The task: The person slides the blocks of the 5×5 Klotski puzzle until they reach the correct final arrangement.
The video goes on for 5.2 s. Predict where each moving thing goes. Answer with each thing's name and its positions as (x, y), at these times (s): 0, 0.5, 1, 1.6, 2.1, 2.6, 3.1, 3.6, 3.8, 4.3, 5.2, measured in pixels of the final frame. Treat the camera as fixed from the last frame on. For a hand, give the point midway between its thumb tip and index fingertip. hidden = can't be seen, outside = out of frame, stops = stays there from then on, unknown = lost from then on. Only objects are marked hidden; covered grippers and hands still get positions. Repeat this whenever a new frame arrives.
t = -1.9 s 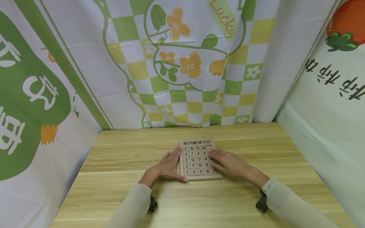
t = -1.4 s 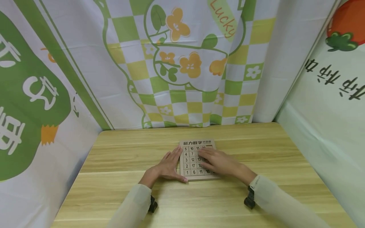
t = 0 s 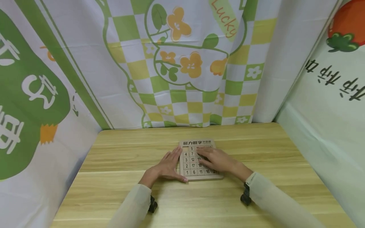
right hand: (200, 155) (199, 157) (194, 171) (192, 182) (192, 181) (192, 175) (192, 175) (199, 174) (203, 175) (214, 177) (212, 179)

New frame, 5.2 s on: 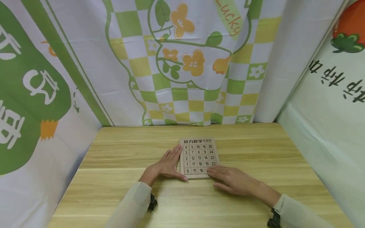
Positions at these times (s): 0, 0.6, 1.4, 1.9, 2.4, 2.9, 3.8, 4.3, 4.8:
wooden number tile 22: (213, 163) (213, 163) (213, 163) (214, 166) (214, 168) stops
right hand: (212, 178) (211, 176) (216, 159) (213, 153) (214, 157) (214, 158) (199, 155) (191, 155) (193, 154)

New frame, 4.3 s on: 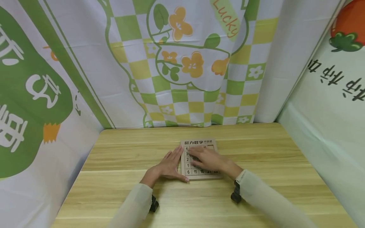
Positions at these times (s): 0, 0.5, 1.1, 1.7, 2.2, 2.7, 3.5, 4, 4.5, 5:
right hand: (192, 156) (194, 155) (199, 155) (196, 168) unknown

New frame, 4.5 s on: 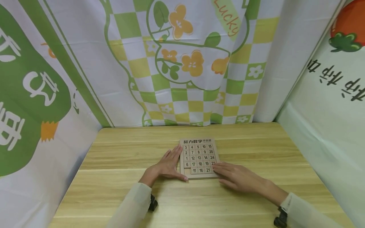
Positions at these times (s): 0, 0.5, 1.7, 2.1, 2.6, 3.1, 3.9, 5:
right hand: (218, 174) (221, 176) (217, 169) (217, 159) (213, 153) (213, 156) (213, 159) (190, 156)

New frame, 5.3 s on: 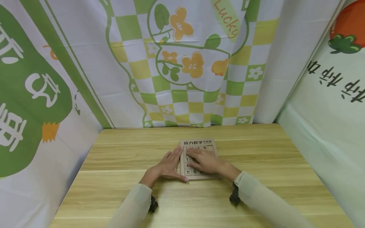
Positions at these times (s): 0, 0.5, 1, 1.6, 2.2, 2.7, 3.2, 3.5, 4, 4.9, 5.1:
right hand: (190, 156) (198, 155) (197, 157) (194, 175) (194, 179) (192, 173) (199, 171) (208, 170) (218, 174) (214, 178) (213, 178)

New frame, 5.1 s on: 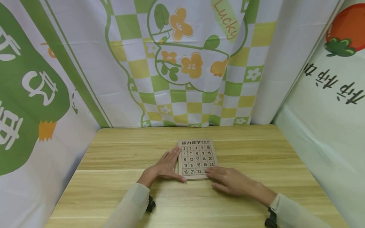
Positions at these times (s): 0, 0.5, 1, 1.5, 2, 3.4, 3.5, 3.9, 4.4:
right hand: (211, 178) (210, 169) (210, 157) (210, 153) (211, 157) (193, 156) (192, 157) (188, 157) (195, 155)

